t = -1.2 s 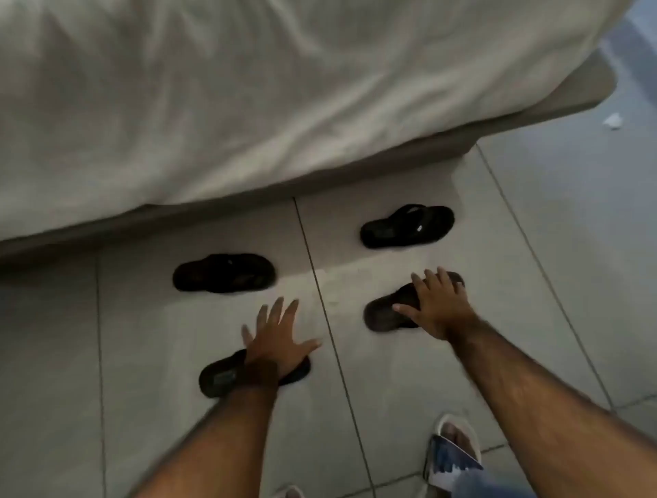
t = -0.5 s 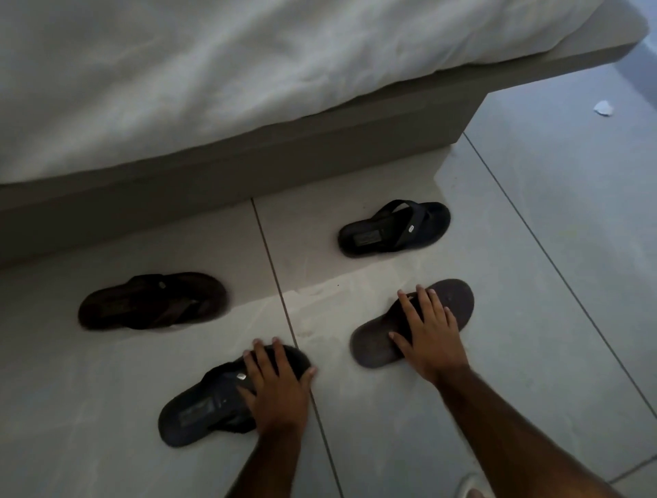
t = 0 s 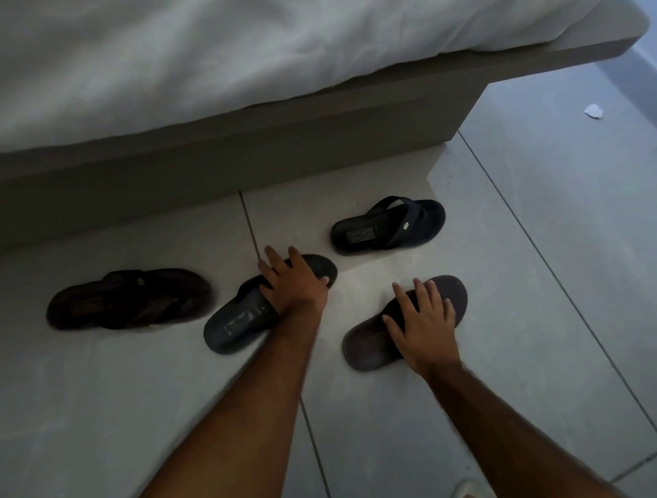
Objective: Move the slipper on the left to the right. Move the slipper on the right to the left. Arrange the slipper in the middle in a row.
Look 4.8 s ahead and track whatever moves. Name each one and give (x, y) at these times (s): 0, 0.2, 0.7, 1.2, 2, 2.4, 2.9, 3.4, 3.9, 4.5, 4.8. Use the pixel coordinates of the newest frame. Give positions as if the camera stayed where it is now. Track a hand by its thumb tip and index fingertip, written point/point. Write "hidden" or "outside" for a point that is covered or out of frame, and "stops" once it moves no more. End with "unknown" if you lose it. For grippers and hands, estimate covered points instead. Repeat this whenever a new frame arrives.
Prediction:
black flip-flop: (270, 304) (270, 303) (266, 256) (264, 255) (264, 255) (264, 255) (306, 216) (346, 215) (372, 217) (391, 206) (389, 205)
brown flip-flop: (404, 322) (406, 324) (378, 355) (336, 356) (205, 340) (189, 335) stops
black flip-flop: (388, 226) (388, 226) (388, 226) (388, 226) (388, 226) (390, 228) (377, 254) (352, 264) (345, 262) (345, 224) (345, 222)
left hand: (329, 279)/(290, 247) (315, 310)/(281, 276) (313, 253)/(277, 228) (332, 352)/(321, 336) (178, 362)/(178, 338) (290, 284)/(277, 260) (336, 232)/(320, 220) (358, 258)/(349, 258) (364, 261)/(325, 247) (372, 240)/(340, 202) (366, 241)/(341, 196)
right hand: (387, 314)/(399, 282) (389, 321)/(408, 286) (371, 343)/(388, 314) (334, 281)/(336, 254) (279, 276)/(286, 252) (370, 233)/(390, 208) (369, 283)/(390, 249) (379, 230)/(385, 216) (374, 234)/(377, 234) (379, 224)/(388, 207) (376, 224)/(387, 208)

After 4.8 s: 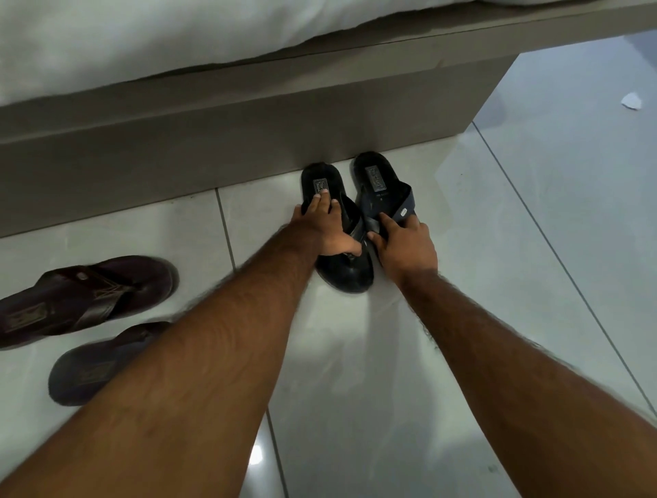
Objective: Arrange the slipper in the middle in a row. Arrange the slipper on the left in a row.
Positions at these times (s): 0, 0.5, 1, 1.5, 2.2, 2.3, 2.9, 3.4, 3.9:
black flip-flop: (388, 208) (394, 239) (396, 254) stops
brown flip-flop: (139, 360) (139, 360) (139, 360) (139, 360) (104, 359) (103, 350) (133, 289) (140, 306) (138, 327)
black flip-flop: (337, 227) (341, 254) (343, 270) (338, 270) stops
brown flip-flop: (80, 300) (80, 300) (80, 300) (80, 300) (109, 281) (130, 275) (198, 269) (209, 288) (210, 307)
left hand: (359, 250)/(333, 196) (366, 279)/(340, 221) (369, 296)/(344, 233) (164, 292)/(125, 282) (124, 347)/(87, 355) (125, 336)/(81, 338) (146, 289)/(146, 259) (155, 306)/(153, 270) (158, 329)/(149, 291)
right hand: (371, 230)/(385, 212) (381, 262)/(393, 241) (384, 278)/(392, 257) (231, 289)/(216, 258) (147, 306)/(144, 273) (165, 313)/(162, 278) (190, 318)/(200, 245) (196, 341)/(207, 272) (189, 359)/(206, 281)

